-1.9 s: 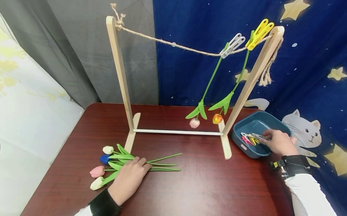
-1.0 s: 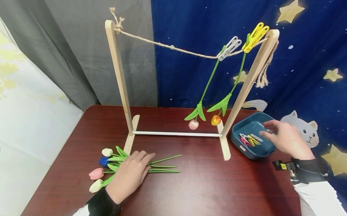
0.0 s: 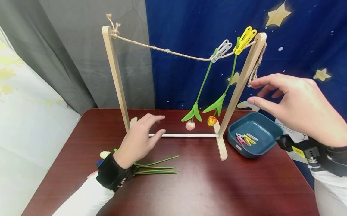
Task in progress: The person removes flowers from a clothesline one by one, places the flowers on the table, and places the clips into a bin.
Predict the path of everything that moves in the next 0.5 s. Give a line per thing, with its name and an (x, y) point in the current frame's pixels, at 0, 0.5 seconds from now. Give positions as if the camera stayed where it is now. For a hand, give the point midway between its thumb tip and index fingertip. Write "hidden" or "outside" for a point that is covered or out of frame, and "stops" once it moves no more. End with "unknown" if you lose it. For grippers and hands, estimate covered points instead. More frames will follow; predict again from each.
left hand: (167, 124) (188, 105)
right hand: (254, 93) (247, 58)

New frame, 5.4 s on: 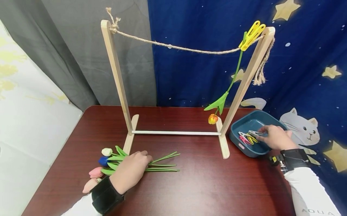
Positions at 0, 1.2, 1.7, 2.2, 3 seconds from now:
left hand: (151, 164) (151, 171) (161, 154) (177, 129) (210, 90)
right hand: (260, 135) (259, 136) (267, 119) (276, 92) (270, 26)

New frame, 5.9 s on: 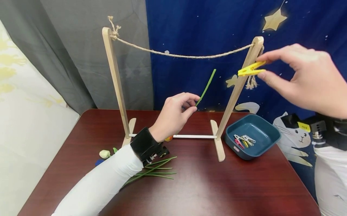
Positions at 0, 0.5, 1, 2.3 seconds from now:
orange-yellow tulip: (196, 105) (175, 125) (148, 147) (126, 174)
yellow clothespin: (252, 70) (247, 106) (249, 123) (251, 136)
left hand: (201, 104) (182, 124) (165, 143) (148, 174)
right hand: (264, 67) (256, 106) (256, 123) (256, 137)

